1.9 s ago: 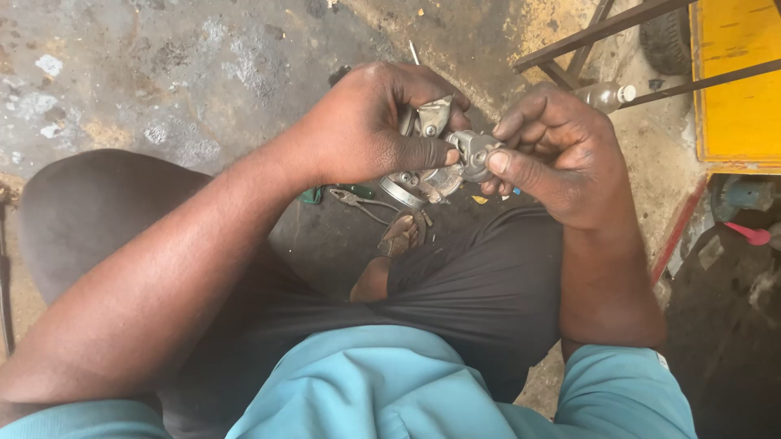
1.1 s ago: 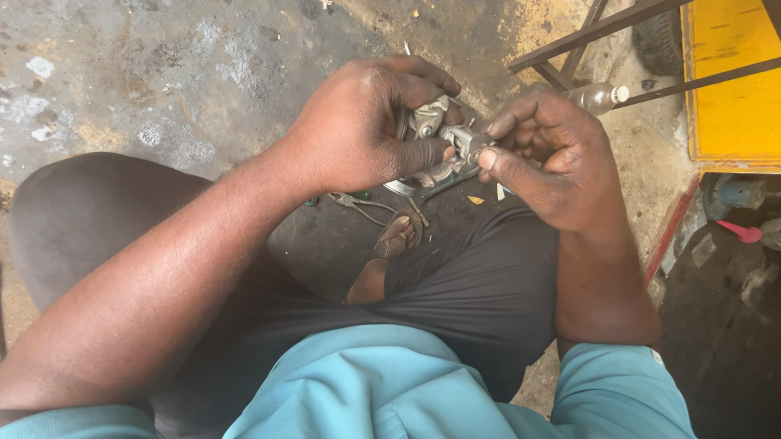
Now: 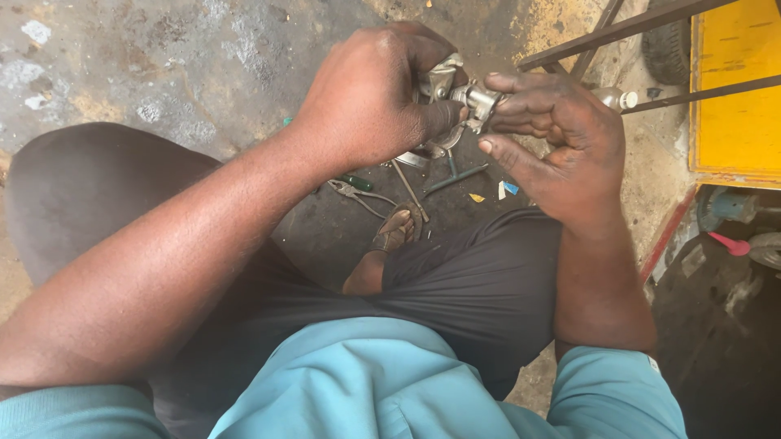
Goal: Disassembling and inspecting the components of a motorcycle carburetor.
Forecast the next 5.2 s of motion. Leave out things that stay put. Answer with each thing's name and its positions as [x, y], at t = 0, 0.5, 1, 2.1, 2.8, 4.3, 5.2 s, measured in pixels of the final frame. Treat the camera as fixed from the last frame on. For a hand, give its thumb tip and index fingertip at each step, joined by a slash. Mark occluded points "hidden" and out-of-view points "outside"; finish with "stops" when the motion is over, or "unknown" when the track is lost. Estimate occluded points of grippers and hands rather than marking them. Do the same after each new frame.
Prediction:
metal carburetor body: [437, 104] [431, 105] [429, 105] [439, 121] [453, 119] [342, 39] [332, 34]
round metal throttle pulley: [482, 107] [471, 107] [467, 108] [481, 120] [505, 124] [367, 43] hidden
metal coil spring: [461, 95] [453, 98] [450, 100] hidden [485, 109] [347, 42] hidden
left hand: [450, 114]/[445, 78] [441, 115]/[440, 75] [442, 114]/[426, 82] [453, 121]/[447, 61] [474, 121]/[476, 54] [370, 90]/[298, 30] [349, 62]/[295, 44]
right hand: [485, 140]/[505, 107] [468, 141]/[496, 90] [456, 142]/[480, 80] [463, 156]/[495, 100] [481, 136]/[489, 82] [345, 65]/[366, 15] [341, 71]/[361, 27]

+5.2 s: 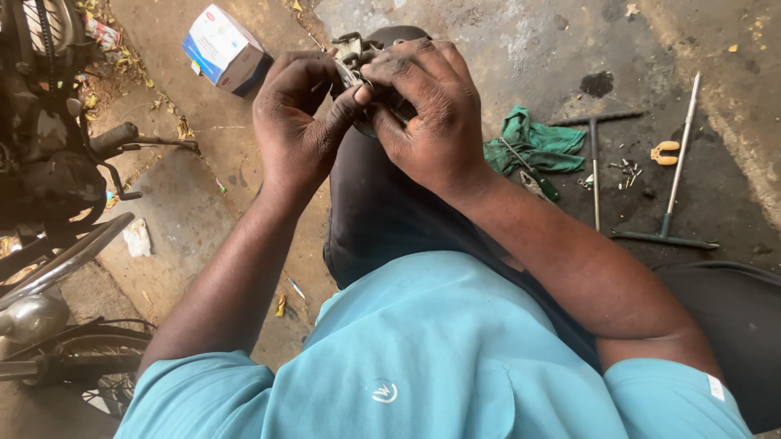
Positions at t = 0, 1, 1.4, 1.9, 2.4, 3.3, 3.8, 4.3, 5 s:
metal carburetor body: [361, 73] [374, 78] [375, 77] [380, 73] [389, 71] [392, 101] [390, 103] [359, 113] [390, 105]
round metal throttle pulley: hidden hidden hidden hidden hidden hidden hidden [358, 104] [397, 105]
left hand: [369, 93]/[347, 77] [379, 104]/[349, 92] [381, 104]/[345, 92] [381, 80]/[345, 119] [381, 57]/[359, 106] [398, 49]/[380, 83] [383, 63]/[365, 58] [332, 67]/[347, 62] [383, 66]/[382, 75]
right hand: [368, 99]/[370, 71] [374, 100]/[387, 77] [374, 97]/[386, 80] [375, 98]/[392, 79] [389, 92]/[395, 75] [384, 93]/[401, 67] [377, 106]/[390, 60] [359, 115]/[362, 89] [394, 114]/[407, 70]

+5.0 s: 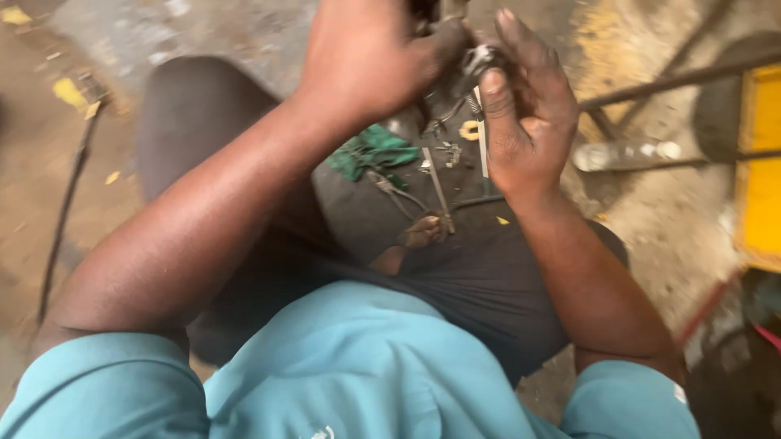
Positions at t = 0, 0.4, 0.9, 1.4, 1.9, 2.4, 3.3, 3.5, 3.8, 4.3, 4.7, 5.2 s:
metal carburetor body: [449, 67] [451, 88] [454, 74] [454, 74] [452, 70] [456, 75] [459, 93] [456, 96] [454, 98] [450, 115] [435, 125] [444, 112]
round metal throttle pulley: [484, 63] [485, 69] [496, 77] [493, 76] [487, 79] [494, 80] [494, 97] [493, 100] [494, 99] [493, 109] [484, 120] [489, 106]
left hand: [460, 23]/[432, 35] [468, 39]/[442, 29] [468, 42]/[440, 31] [473, 42]/[441, 34] [471, 42]/[439, 29] [481, 41]/[444, 37] [488, 53]/[459, 42] [485, 54]/[461, 44] [484, 58]/[462, 42] [490, 68]/[468, 65] [480, 66]/[461, 86] [479, 43]/[464, 61]
right hand: [488, 72]/[500, 27] [457, 99]/[496, 27] [466, 99]/[505, 44] [458, 92]/[503, 44] [465, 90]/[494, 49] [464, 96]/[506, 53] [441, 130]/[506, 67] [439, 139]/[504, 73] [441, 138]/[507, 72] [458, 152]/[493, 79] [464, 148]/[484, 89] [470, 137]/[489, 83]

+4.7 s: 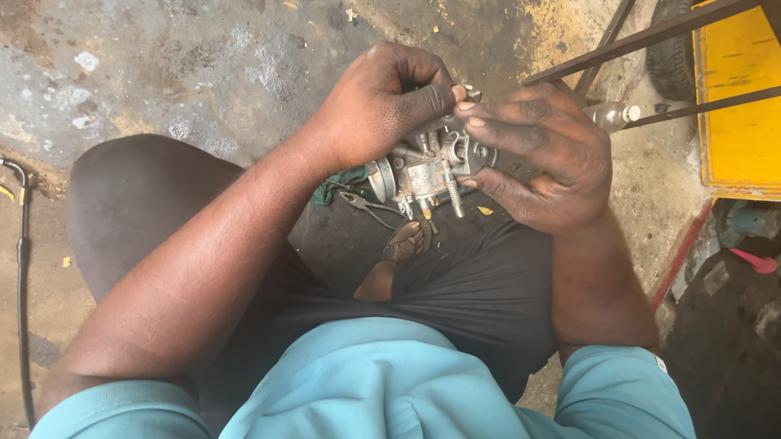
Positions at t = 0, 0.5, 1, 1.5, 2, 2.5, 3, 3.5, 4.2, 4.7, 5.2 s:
metal carburetor body: [425, 156] [432, 143] [435, 142] [431, 130] [431, 117] [436, 114] [437, 112] [431, 124] [432, 111] [436, 117] [436, 121]
round metal throttle pulley: [478, 151] [479, 136] [480, 134] [470, 128] [475, 116] [478, 113] [472, 118] [472, 124] [471, 119] [478, 124] [476, 128]
left hand: [459, 95]/[440, 114] [455, 76]/[440, 90] [456, 76]/[438, 85] [447, 76]/[422, 85] [451, 75]/[422, 78] [453, 79]/[424, 77] [453, 74]/[426, 72] [447, 70]/[423, 76] [452, 70]/[423, 72] [452, 81]/[429, 80] [457, 90]/[426, 86]
right hand: [462, 178]/[475, 125] [465, 167]/[476, 116] [472, 164]/[487, 116] [455, 151]/[469, 99] [460, 129]/[485, 101] [467, 120]/[485, 103] [450, 150]/[478, 83] [455, 157]/[479, 87] [456, 143]/[478, 88] [470, 141]/[487, 94] [470, 145]/[490, 97]

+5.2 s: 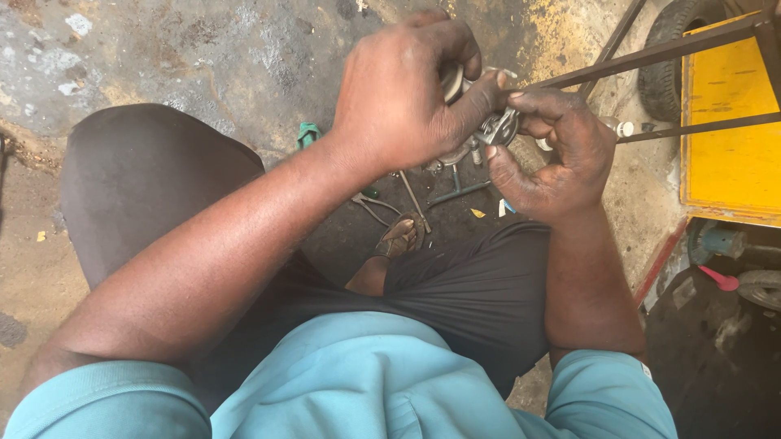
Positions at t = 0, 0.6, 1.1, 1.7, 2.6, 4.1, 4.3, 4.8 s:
metal carburetor body: [466, 115] [458, 136] [459, 130] [461, 127] [465, 124] [486, 100] [482, 110] [474, 133]
round metal throttle pulley: [503, 127] [501, 108] [505, 125] [510, 124] [556, 136] [550, 161] [534, 166] [565, 168]
metal coil spring: [488, 126] [488, 125] [487, 125] [491, 125] [573, 114] hidden hidden hidden
left hand: [493, 84]/[460, 77] [467, 109]/[473, 89] [465, 120]/[462, 86] [470, 118]/[465, 78] [468, 113]/[462, 75] [475, 107]/[476, 71] [480, 112]/[477, 80] [488, 136]/[487, 95]
right hand: [493, 143]/[522, 96] [499, 123]/[516, 77] [488, 149]/[500, 90] [492, 147]/[512, 90] [549, 127]/[559, 92] [515, 121]/[529, 117] [505, 126]/[521, 123] [495, 163]/[514, 117]

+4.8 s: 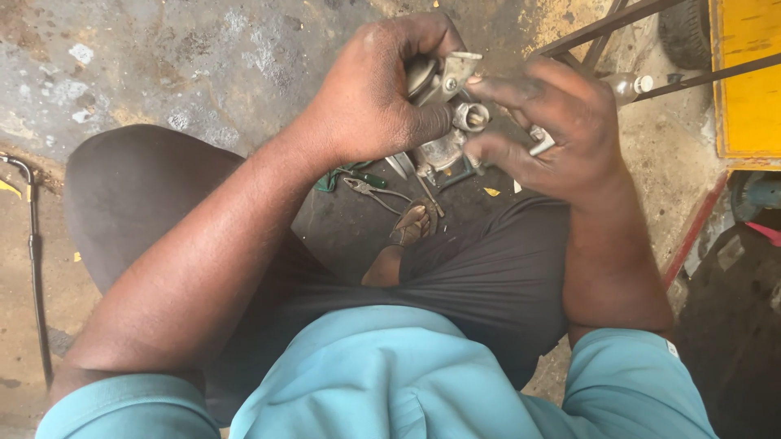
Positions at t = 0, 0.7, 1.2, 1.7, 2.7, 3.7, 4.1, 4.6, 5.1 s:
metal carburetor body: [442, 117] [429, 117] [422, 131] [434, 95] [437, 89] [441, 94] stops
round metal throttle pulley: [539, 139] [527, 120] [521, 113] [509, 91] hidden [528, 100] [519, 114] [537, 113] [536, 115]
metal coil spring: hidden hidden hidden hidden hidden [495, 81] [480, 95] stops
left hand: [456, 118]/[448, 76] [442, 104]/[428, 75] [440, 107]/[439, 76] [443, 83]/[417, 53] [432, 64]/[405, 43] [447, 88]/[424, 62] stops
right hand: [468, 145]/[477, 94] [469, 120]/[470, 96] [464, 120]/[476, 101] [456, 82]/[475, 76] [526, 36]/[527, 32] [465, 101]/[488, 63] [462, 120]/[469, 60] [491, 104]/[491, 61] [478, 112]/[491, 77]

